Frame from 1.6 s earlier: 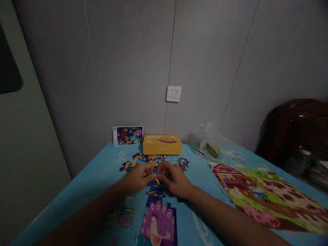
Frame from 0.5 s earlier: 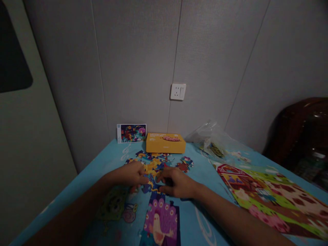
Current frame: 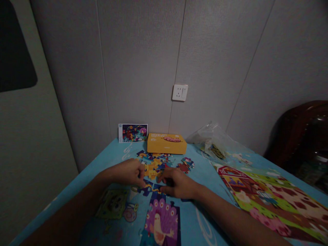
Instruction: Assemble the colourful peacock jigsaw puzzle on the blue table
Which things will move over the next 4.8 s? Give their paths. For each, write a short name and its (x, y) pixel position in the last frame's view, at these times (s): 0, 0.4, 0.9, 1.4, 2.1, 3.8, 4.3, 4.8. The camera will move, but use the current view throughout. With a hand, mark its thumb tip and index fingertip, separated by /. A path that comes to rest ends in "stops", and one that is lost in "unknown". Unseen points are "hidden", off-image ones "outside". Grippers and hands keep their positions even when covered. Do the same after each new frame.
dark blue puzzle piece with yellow squiggle: (146, 188) (145, 189) (148, 188) (152, 187) (152, 188) (148, 193) stops
left hand: (144, 189)/(140, 184) (142, 203)/(147, 184) (146, 203)/(148, 184) (153, 199)/(155, 187) (152, 198)/(152, 187) (154, 190)/(150, 188) (155, 189)/(149, 188) (158, 192)/(157, 178)

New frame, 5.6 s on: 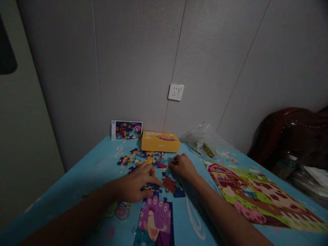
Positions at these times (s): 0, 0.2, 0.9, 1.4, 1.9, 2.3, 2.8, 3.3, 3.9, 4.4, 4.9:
red-brown puzzle piece: (171, 166) (171, 167) (164, 163) (158, 168) (153, 168) (149, 168) (151, 168) (155, 173) (157, 182) (161, 180) (141, 197)
left hand: (155, 199)/(163, 189) (156, 202)/(161, 189) (155, 200)/(155, 188) (154, 175)/(153, 172) (154, 174)/(152, 173) (147, 162)/(149, 163) (149, 161)/(148, 166) (147, 172)/(151, 174) (150, 185)/(151, 182) (149, 182)/(150, 182) unknown
right hand: (173, 164)/(174, 163) (173, 164)/(174, 165) (167, 157)/(166, 158) (159, 164)/(159, 164) (154, 174)/(153, 168) (168, 184)/(153, 163) (162, 167)/(158, 165) (160, 170)/(159, 171) (161, 183)/(155, 179) (167, 182)/(158, 183) (146, 195)/(140, 194)

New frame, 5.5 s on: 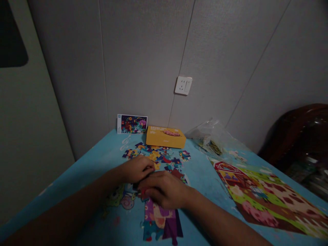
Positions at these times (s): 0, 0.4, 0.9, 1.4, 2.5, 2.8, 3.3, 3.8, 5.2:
red-brown puzzle piece: (144, 193) (153, 183) (151, 187) (160, 174) (157, 182) (156, 183) (157, 183) (157, 182) (157, 178)
left hand: (153, 170)/(152, 175) (150, 172)/(151, 176) (149, 171)/(152, 175) (153, 191)/(157, 180) (148, 176)/(155, 180) (149, 175)/(154, 180) (150, 177)/(154, 180) (151, 175)/(154, 178) (154, 176)/(152, 178)
right hand: (148, 194)/(139, 196) (156, 185)/(149, 184) (152, 188)/(149, 188) (157, 174)/(158, 177) (155, 184)/(153, 183) (155, 182)/(152, 182) (153, 183)/(152, 182) (153, 182)/(153, 182) (155, 177)/(153, 168)

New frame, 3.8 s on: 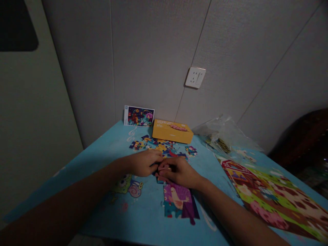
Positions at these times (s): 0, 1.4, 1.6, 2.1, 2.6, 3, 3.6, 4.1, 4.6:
right hand: (160, 174)/(160, 174) (162, 169)/(160, 161) (162, 169)/(160, 161) (162, 169)/(160, 161) (162, 169)/(160, 162) (163, 170)/(160, 166) (163, 171)/(160, 167) (163, 171)/(160, 167) (163, 172)/(161, 169)

